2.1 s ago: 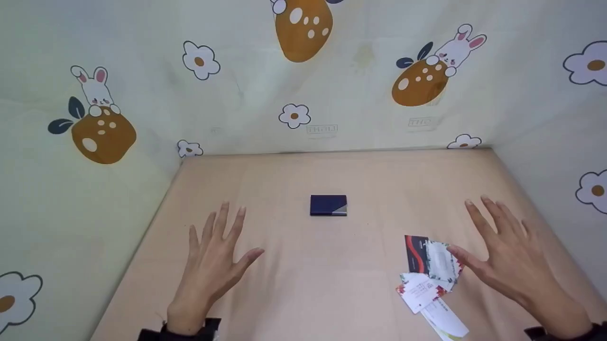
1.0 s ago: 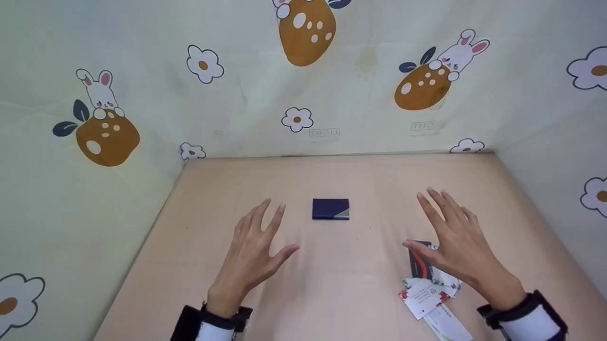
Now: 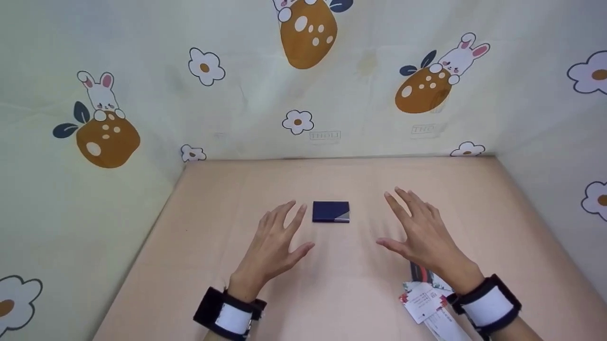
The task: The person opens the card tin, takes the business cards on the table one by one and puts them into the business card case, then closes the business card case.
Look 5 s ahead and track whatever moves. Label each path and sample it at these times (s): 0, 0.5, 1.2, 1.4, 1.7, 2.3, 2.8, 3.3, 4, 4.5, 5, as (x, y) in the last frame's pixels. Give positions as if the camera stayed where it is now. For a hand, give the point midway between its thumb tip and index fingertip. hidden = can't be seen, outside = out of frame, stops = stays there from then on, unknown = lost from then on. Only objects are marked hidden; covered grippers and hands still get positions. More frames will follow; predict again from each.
left hand: (305, 228) (307, 225) (314, 221) (315, 220) (316, 219) (312, 220) (318, 219) (323, 217) (322, 216) (314, 215) (314, 214)
right hand: (378, 221) (367, 221) (349, 220) (348, 219) (344, 219) (340, 221) (335, 221) (331, 220) stops

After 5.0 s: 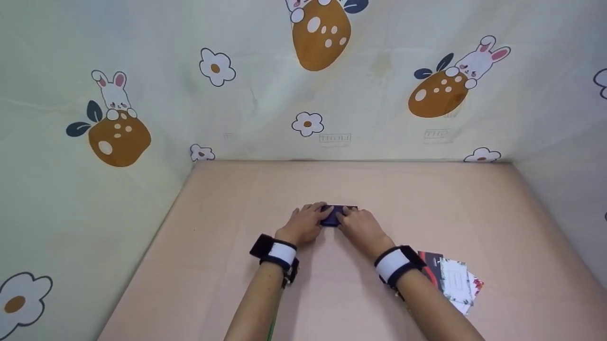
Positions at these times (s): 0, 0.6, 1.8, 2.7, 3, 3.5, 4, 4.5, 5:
left hand: (322, 218) (322, 217) (322, 212) (317, 207) (318, 205) (321, 197) (324, 197) (319, 200) (315, 199)
right hand: (335, 222) (339, 221) (339, 212) (341, 200) (349, 201) (350, 227) (348, 231) stops

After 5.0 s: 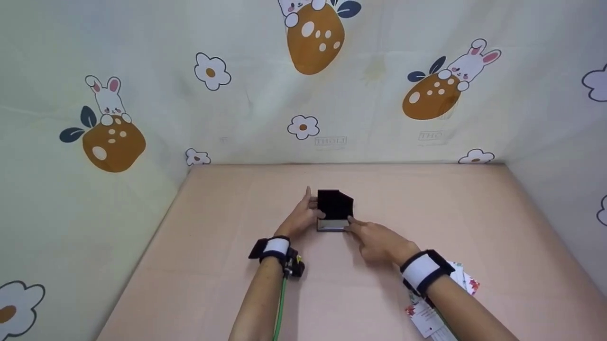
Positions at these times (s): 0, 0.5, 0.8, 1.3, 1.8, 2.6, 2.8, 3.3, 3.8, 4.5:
right hand: (348, 236) (349, 238) (348, 238) (348, 238) (350, 236) (368, 260) (370, 268) (390, 287) (413, 300) (432, 315)

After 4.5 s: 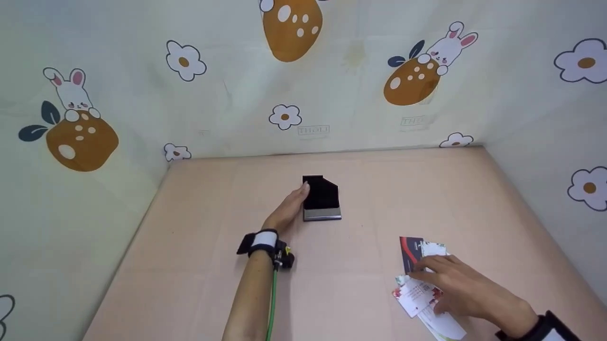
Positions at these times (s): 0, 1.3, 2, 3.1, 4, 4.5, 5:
white business card with red flowers: (417, 296) (420, 297) (409, 293) (377, 271) (378, 275) (373, 277) (378, 280)
right hand: (418, 296) (416, 299) (402, 297) (373, 273) (361, 272) (362, 278) (361, 277)

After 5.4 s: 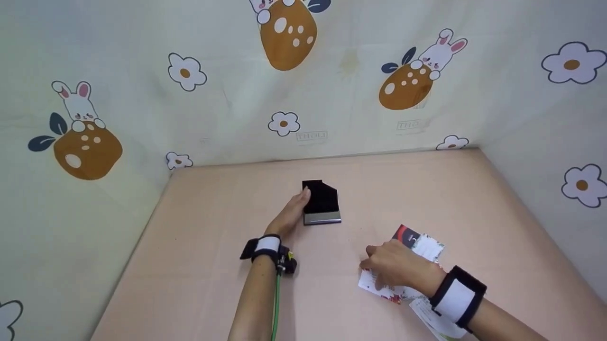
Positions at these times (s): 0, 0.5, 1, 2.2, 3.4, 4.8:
white business card with red flowers: (381, 284) (390, 291) (385, 290) (384, 287) (372, 272) (334, 227)
right hand: (363, 281) (378, 282) (387, 281) (384, 286) (374, 275) (342, 229)

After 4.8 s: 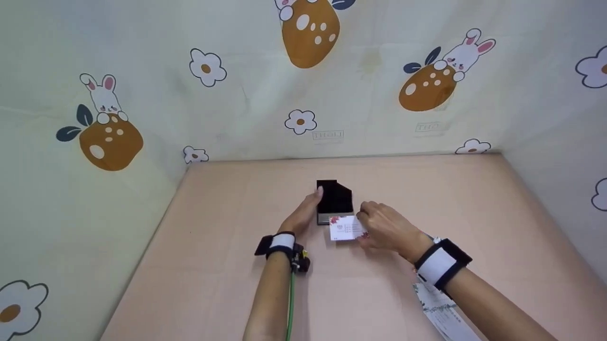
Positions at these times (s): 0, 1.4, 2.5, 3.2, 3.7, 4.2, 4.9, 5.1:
white business card with red flowers: (348, 227) (337, 200) (335, 207) (334, 203) (333, 203) (333, 206) (332, 210) (332, 211)
right hand: (356, 231) (345, 207) (341, 219) (338, 208) (336, 210) (339, 212) (342, 220) (343, 220)

